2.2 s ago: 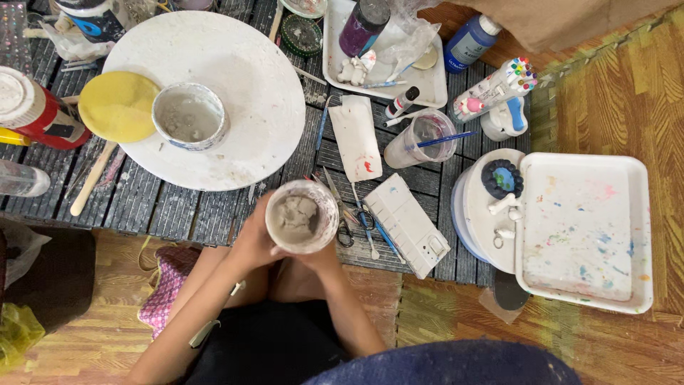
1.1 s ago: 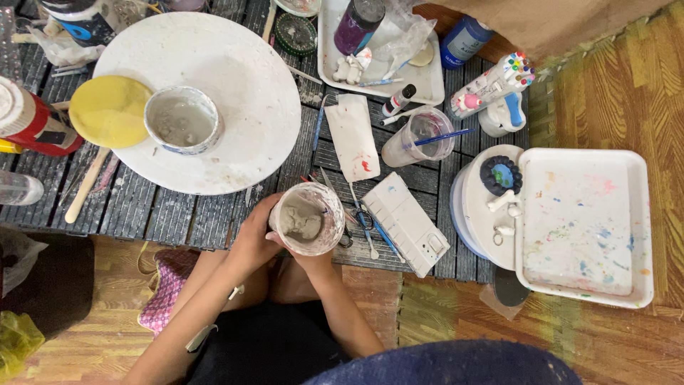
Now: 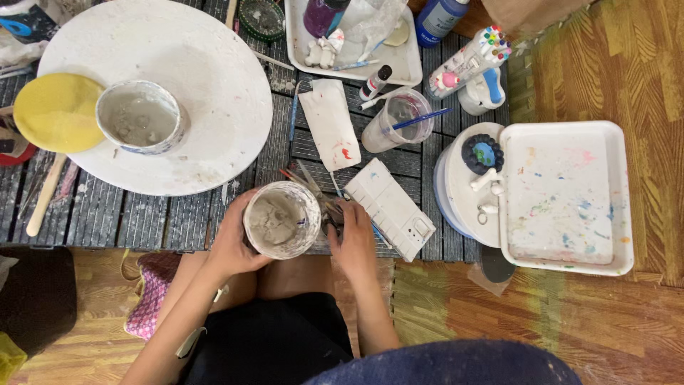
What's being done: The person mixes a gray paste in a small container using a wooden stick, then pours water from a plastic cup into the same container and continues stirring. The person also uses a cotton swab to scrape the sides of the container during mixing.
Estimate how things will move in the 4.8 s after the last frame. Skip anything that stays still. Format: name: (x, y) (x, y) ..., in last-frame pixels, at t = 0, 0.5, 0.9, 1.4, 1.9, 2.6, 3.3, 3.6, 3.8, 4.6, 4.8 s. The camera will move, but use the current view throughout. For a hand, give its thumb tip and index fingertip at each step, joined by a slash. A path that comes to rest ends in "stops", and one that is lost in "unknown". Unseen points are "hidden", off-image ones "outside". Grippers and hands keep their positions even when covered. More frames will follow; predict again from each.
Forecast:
tall clay-stained plastic cup: (281, 220) (282, 227) (287, 229) (285, 231) (287, 231) (287, 229) (292, 226) (308, 224) (305, 223) (293, 223) (290, 225)
black-handled scissors: (323, 200) (366, 205) (325, 237) (296, 235) (299, 231) (312, 222) (303, 232) (326, 228) (322, 234) (327, 216) (332, 223)
left hand: (281, 250)/(255, 194) (280, 238)/(263, 197) (284, 244)/(268, 197) (283, 239)/(269, 198) (282, 239)/(269, 197) (282, 242)/(274, 196) (286, 238)/(273, 194) (297, 245)/(285, 200) (296, 243)/(283, 197) (289, 238)/(271, 193) (288, 242)/(270, 195)
right hand: (331, 226)/(341, 198) (382, 237)/(382, 195) (363, 266)/(351, 231) (326, 259)/(321, 237) (332, 244)/(332, 238) (350, 222)/(339, 207) (343, 240)/(326, 209) (365, 241)/(353, 215) (356, 244)/(349, 232) (366, 223)/(358, 207) (375, 230)/(361, 211)

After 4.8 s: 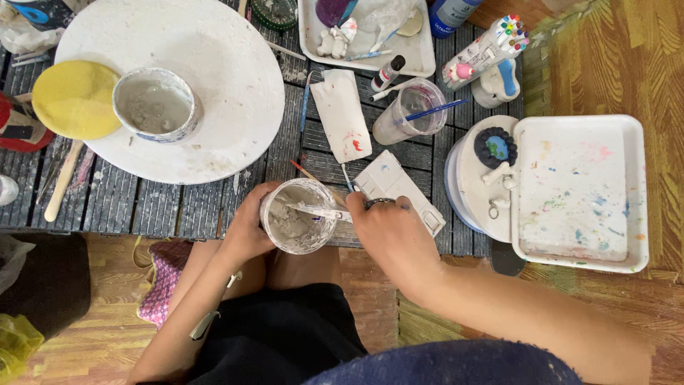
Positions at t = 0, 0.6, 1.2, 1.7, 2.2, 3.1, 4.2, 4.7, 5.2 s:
tall clay-stained plastic cup: (298, 216) (296, 218) (277, 221) (284, 215) (281, 209) (275, 224) (285, 236) (358, 180) (271, 37)
black-handled scissors: (341, 215) (338, 225) (356, 215) (332, 216) hidden hidden hidden (308, 263) (308, 263)
round white board: (169, 88) (169, 88) (169, 88) (169, 88) (169, 88) (169, 88) (175, 99) (183, 145) (209, 194)
round yellow sponge: (77, 99) (77, 99) (77, 99) (77, 99) (77, 99) (77, 99) (77, 99) (96, 171) (118, 186)
small container of gray paste: (156, 105) (156, 105) (156, 105) (156, 105) (156, 105) (156, 105) (156, 105) (179, 171) (195, 213)
left hand: (296, 233)/(278, 186) (297, 236)/(278, 186) (291, 234)/(256, 190) (289, 234)/(265, 188) (288, 233)/(262, 183) (288, 235)/(269, 188) (206, 200)/(175, 177) (210, 246)/(217, 231) (191, 285)/(198, 269)
right hand: (384, 223)/(370, 203) (377, 233)/(364, 210) (349, 235)/(355, 201) (333, 218)/(340, 198) (298, 231)/(289, 208) (288, 237)/(279, 223) (284, 244)/(334, 197) (355, 187)/(425, 147) (261, 45)/outside

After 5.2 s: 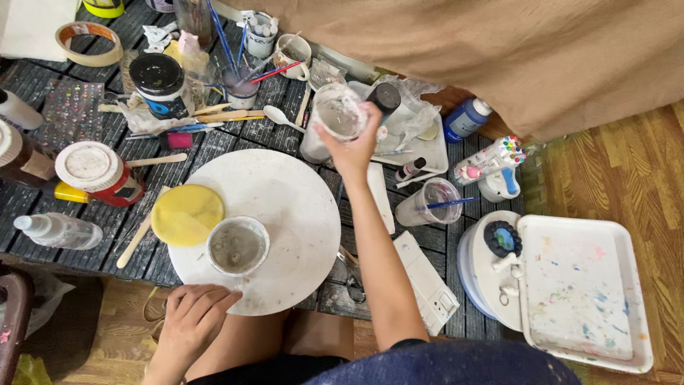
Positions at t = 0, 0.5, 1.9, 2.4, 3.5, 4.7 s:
tall clay-stained plastic cup: (331, 123) (314, 117) (321, 113) stops
round white board: (253, 231) (241, 220) (249, 217) (250, 214) stops
round yellow sponge: (187, 214) (171, 207) (181, 206) (181, 206) (193, 234) (196, 229)
small container of gray paste: (237, 246) (223, 235) (273, 246) (265, 243) (287, 233) (287, 233)
wooden paintbrush with red tip: (348, 256) (348, 256) (348, 256) (348, 256) (348, 256) (356, 239)
left hand: (221, 308)/(234, 292) (231, 312)/(221, 280) (284, 275)/(250, 220) (264, 276)/(235, 227) (209, 274)/(190, 251) (213, 276)/(201, 259)
right hand: (317, 127)/(362, 104) (305, 147)/(346, 116) (321, 255)/(325, 236) (346, 261)/(351, 246) (332, 280)/(345, 266) (357, 264)/(369, 250)

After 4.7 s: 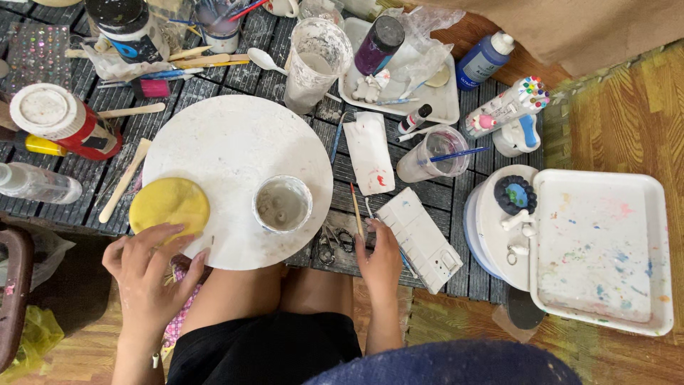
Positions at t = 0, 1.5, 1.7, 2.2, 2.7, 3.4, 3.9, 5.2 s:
round yellow sponge: (169, 211) (171, 209) (169, 209) (165, 210) (144, 216) stops
wooden paintbrush with red tip: (357, 212) (373, 208) (361, 210) stops
thin blue brush with white head: (370, 212) (379, 215) (378, 208) (379, 219) (378, 221) (376, 223) (371, 236) (373, 243)
left hand: (202, 255)/(187, 239) (204, 253)/(188, 238) (204, 253)/(189, 238) (210, 255)/(200, 242) (233, 249)/(224, 234) (211, 230)/(204, 214) (224, 95)/(223, 96) (138, 132)/(132, 129)
right hand: (359, 236)/(372, 221) (378, 223)/(382, 208) (377, 223)/(375, 205) (379, 236)/(384, 227) (381, 237)/(388, 225) (379, 235)/(386, 221) (381, 230)/(388, 221) (389, 240)/(392, 232)

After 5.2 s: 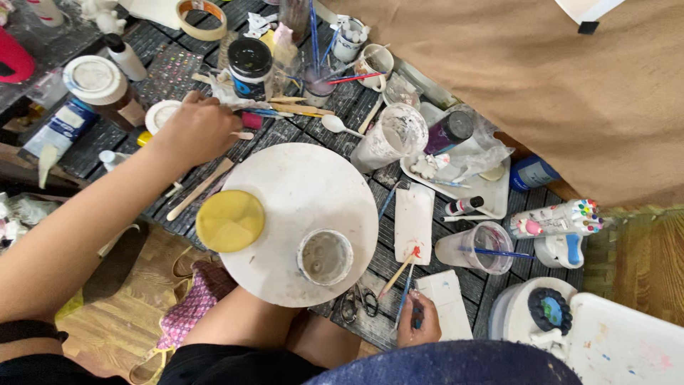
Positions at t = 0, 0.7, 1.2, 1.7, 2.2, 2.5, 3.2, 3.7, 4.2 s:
small container of gray paste: (325, 257) (325, 257) (325, 257) (310, 246) (307, 256) stops
wooden stirring stick: (239, 135) (253, 186) (265, 228) (360, 264) (341, 269) (340, 280) (334, 281) (346, 281) (332, 283)
thin blue brush with white head: (405, 293) (394, 281) stops
left hand: (233, 139)/(229, 136) (243, 124)/(237, 116) (248, 225)/(245, 214) (315, 290)/(297, 218) (312, 282)/(299, 226) (306, 283)/(304, 228) (307, 281)/(303, 232) (309, 280)/(304, 228) (311, 279)/(305, 226)
right hand: (410, 300)/(415, 293) (416, 299)/(422, 291) (359, 270)/(368, 253) (369, 269)/(360, 260) (349, 269)/(347, 264) (345, 282)/(345, 277) (336, 280)/(337, 277) (351, 281)/(350, 277) (332, 282)/(332, 278)

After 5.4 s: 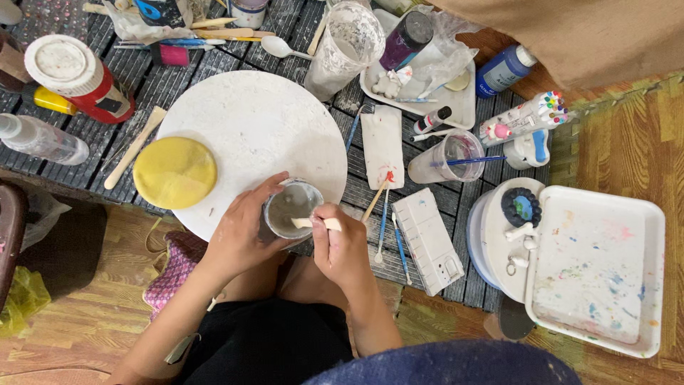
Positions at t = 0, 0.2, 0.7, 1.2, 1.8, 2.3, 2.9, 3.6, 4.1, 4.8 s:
wooden stirring stick: (316, 222) (308, 222) (323, 228) (329, 228) (327, 237) (316, 224) (338, 231) (329, 213) (317, 217) (320, 228)
right hand: (317, 219)/(317, 219) (303, 214)/(305, 217) (325, 224)/(322, 227) (337, 226)/(334, 224) (333, 237)/(330, 234) (319, 229)/(317, 227) (338, 231)/(334, 228) (329, 213)/(328, 210) (321, 216)/(317, 212) (327, 226)/(312, 229)

